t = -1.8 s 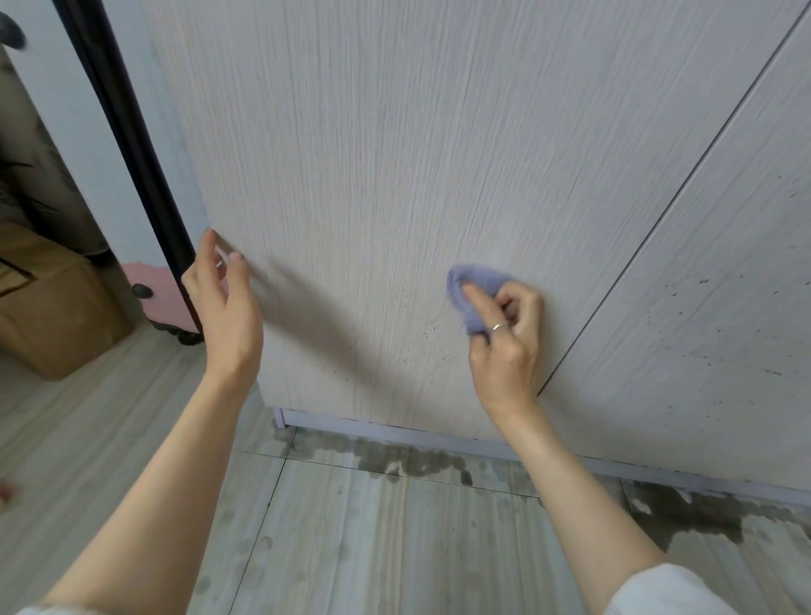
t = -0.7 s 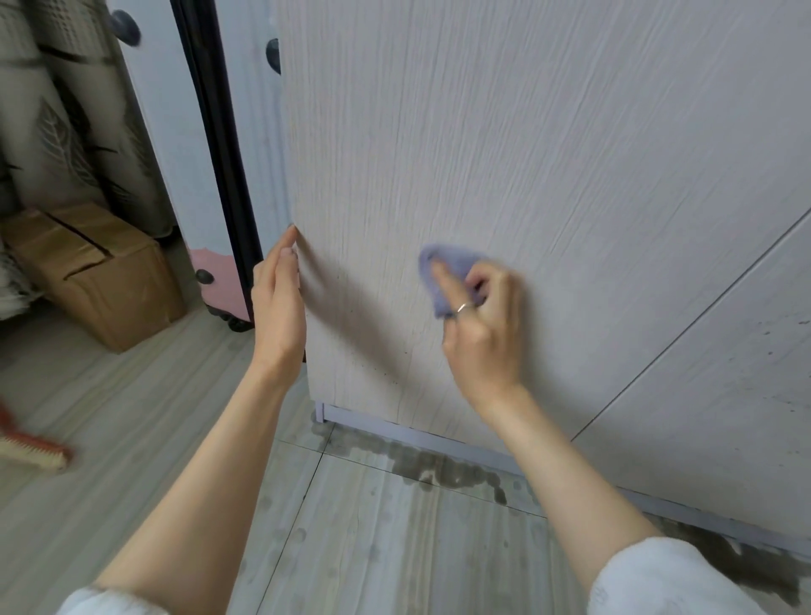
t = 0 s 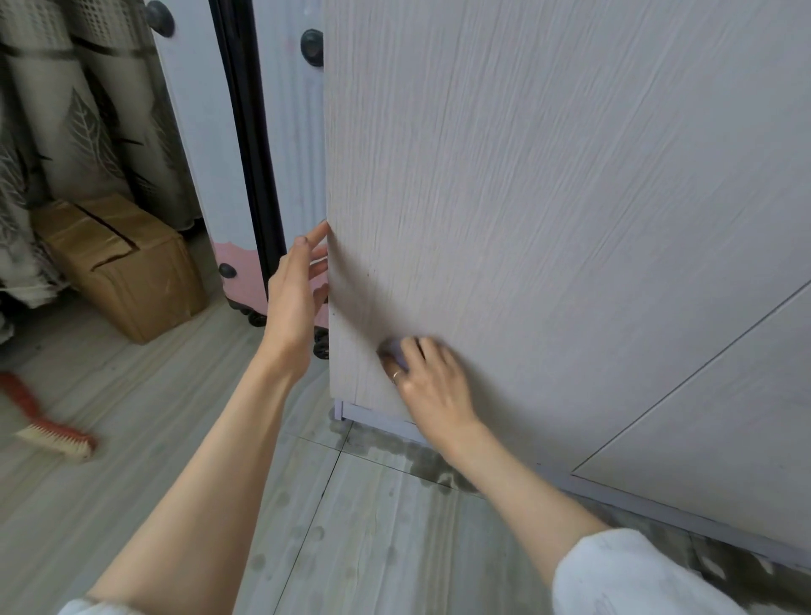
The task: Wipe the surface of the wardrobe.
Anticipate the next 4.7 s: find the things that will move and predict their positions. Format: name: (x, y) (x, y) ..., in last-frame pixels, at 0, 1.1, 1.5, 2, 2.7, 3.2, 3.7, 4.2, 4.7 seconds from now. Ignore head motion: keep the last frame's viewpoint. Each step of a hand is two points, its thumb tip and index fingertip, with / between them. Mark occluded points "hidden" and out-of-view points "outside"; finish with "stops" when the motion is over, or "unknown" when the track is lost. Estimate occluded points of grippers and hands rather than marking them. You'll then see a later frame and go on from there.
purple cleaning cloth: (395, 353) (337, 264) (345, 360) (365, 372) (415, 376) (455, 378) (399, 428) (338, 407) (358, 377)
left hand: (299, 235)/(326, 220) (261, 233)/(326, 241) (287, 269)/(332, 271) (289, 269)/(333, 270) (299, 272)/(334, 271) (314, 281)/(341, 273) (321, 286)/(334, 271) (312, 288)/(332, 271) (316, 291)/(335, 273)
right hand: (408, 359)/(392, 355) (360, 281)/(330, 247) (356, 387)/(347, 362) (359, 371)/(363, 361) (405, 377)/(411, 372) (452, 377)/(455, 372) (398, 437)/(402, 420) (335, 408)/(336, 396) (356, 380)/(363, 366)

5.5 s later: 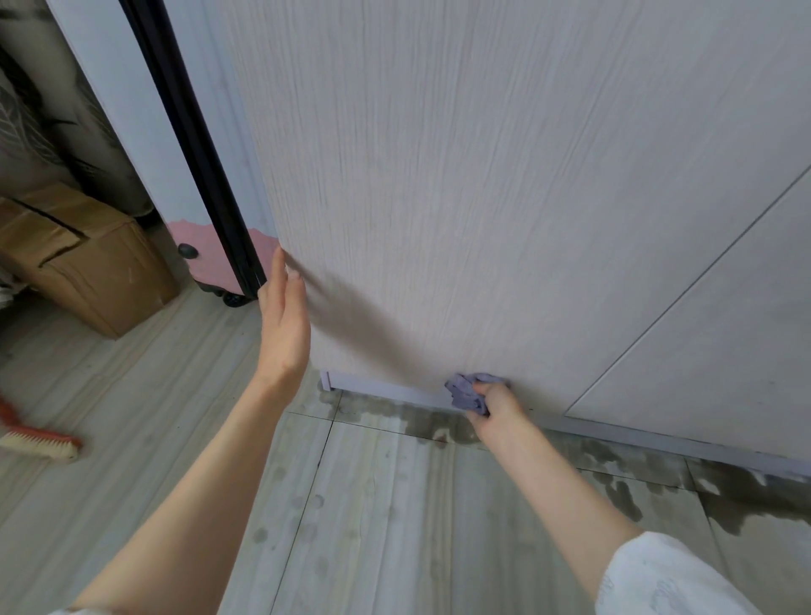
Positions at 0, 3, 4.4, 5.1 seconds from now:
purple cleaning cloth: (470, 391) (533, 409) (318, 335) hidden
left hand: (290, 266)/(278, 239) (289, 272)/(282, 249) (231, 279)/(247, 269) unknown
right hand: (471, 392)/(474, 384) (539, 413)/(534, 402) (320, 336)/(323, 324) unknown

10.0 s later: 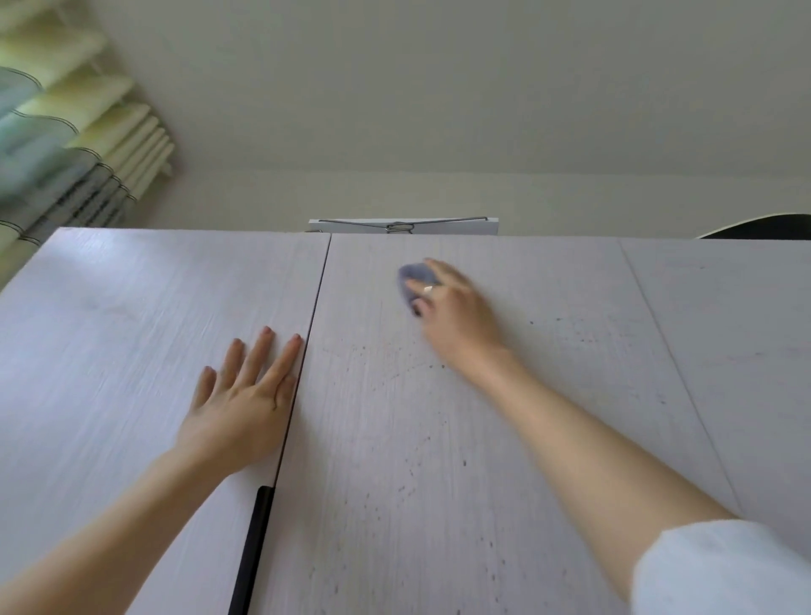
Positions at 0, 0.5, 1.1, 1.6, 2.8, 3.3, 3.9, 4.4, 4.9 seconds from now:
purple cleaning cloth: (416, 285) (605, 297) (360, 314) (400, 323) (545, 312) (604, 319) (649, 355) (609, 369) (525, 399)
left hand: (286, 368)/(291, 322) (287, 371)/(291, 324) (276, 387)/(279, 338) (273, 389)/(278, 340) (279, 411)/(281, 357) (276, 411)/(279, 358) (277, 413)/(281, 363) (277, 429)/(283, 375) (275, 442)/(280, 386)
right hand: (423, 295)/(405, 275) (602, 307)/(602, 289) (370, 321)/(345, 294) (407, 341)/(392, 317) (552, 328)/(537, 306) (608, 331)/(603, 317) (638, 366)/(641, 338) (590, 373)/(613, 337) (528, 421)/(516, 384)

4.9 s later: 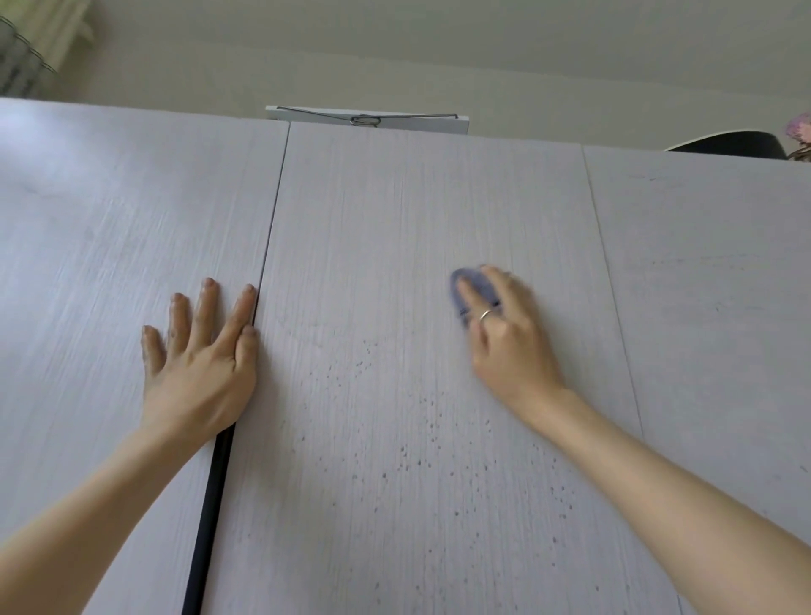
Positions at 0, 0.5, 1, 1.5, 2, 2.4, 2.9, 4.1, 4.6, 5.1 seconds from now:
purple cleaning cloth: (473, 293) (358, 334) (296, 333) (295, 267) (294, 335) (268, 454) (314, 478) (476, 366) (519, 450) (529, 502)
left hand: (244, 326)/(245, 276) (240, 336)/(242, 289) (221, 368)/(232, 313) (210, 387)/(216, 330) (208, 414)/(207, 359) (195, 446)/(201, 380) (208, 463)/(201, 402) (213, 483)/(206, 424) stops
right hand: (472, 311)/(466, 281) (367, 352)/(359, 321) (323, 349)/(301, 314) (304, 283)/(288, 244) (319, 362)/(293, 330) (283, 465)/(265, 452) (328, 483)/(308, 477) (490, 385)/(471, 356) (505, 472)/(500, 431) (539, 521)/(512, 482)

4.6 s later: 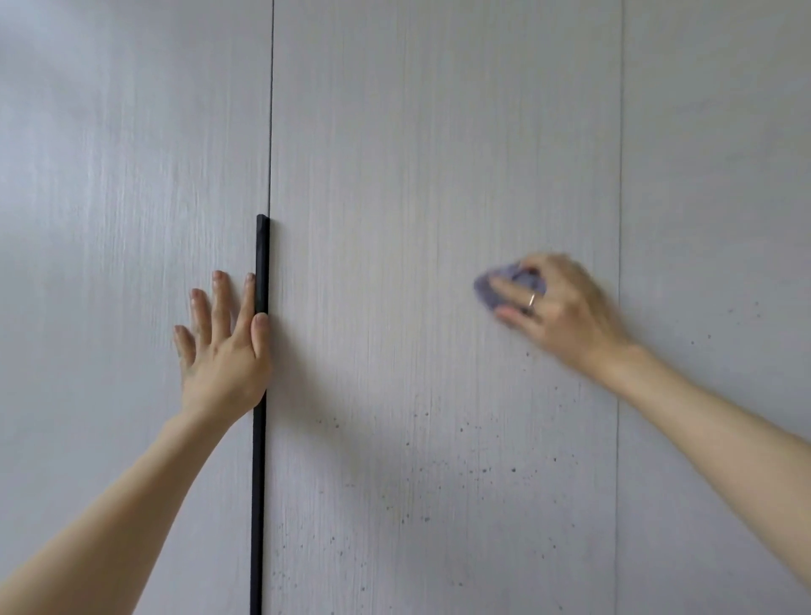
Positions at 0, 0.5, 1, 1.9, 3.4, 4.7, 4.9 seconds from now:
purple cleaning cloth: (507, 288) (511, 326) (576, 237) (561, 492) (420, 491) (328, 351) (291, 461)
left hand: (260, 315)/(247, 272) (259, 316)/(247, 274) (259, 314)/(245, 274) (257, 369)/(246, 327) (257, 378)/(244, 336) (255, 396)/(241, 352) (251, 399)/(241, 356)
right hand: (492, 303)/(493, 274) (517, 340)/(498, 312) (571, 248)/(572, 213) (560, 520)/(539, 479) (426, 499)/(401, 481) (341, 376)/(322, 341) (318, 453)/(276, 455)

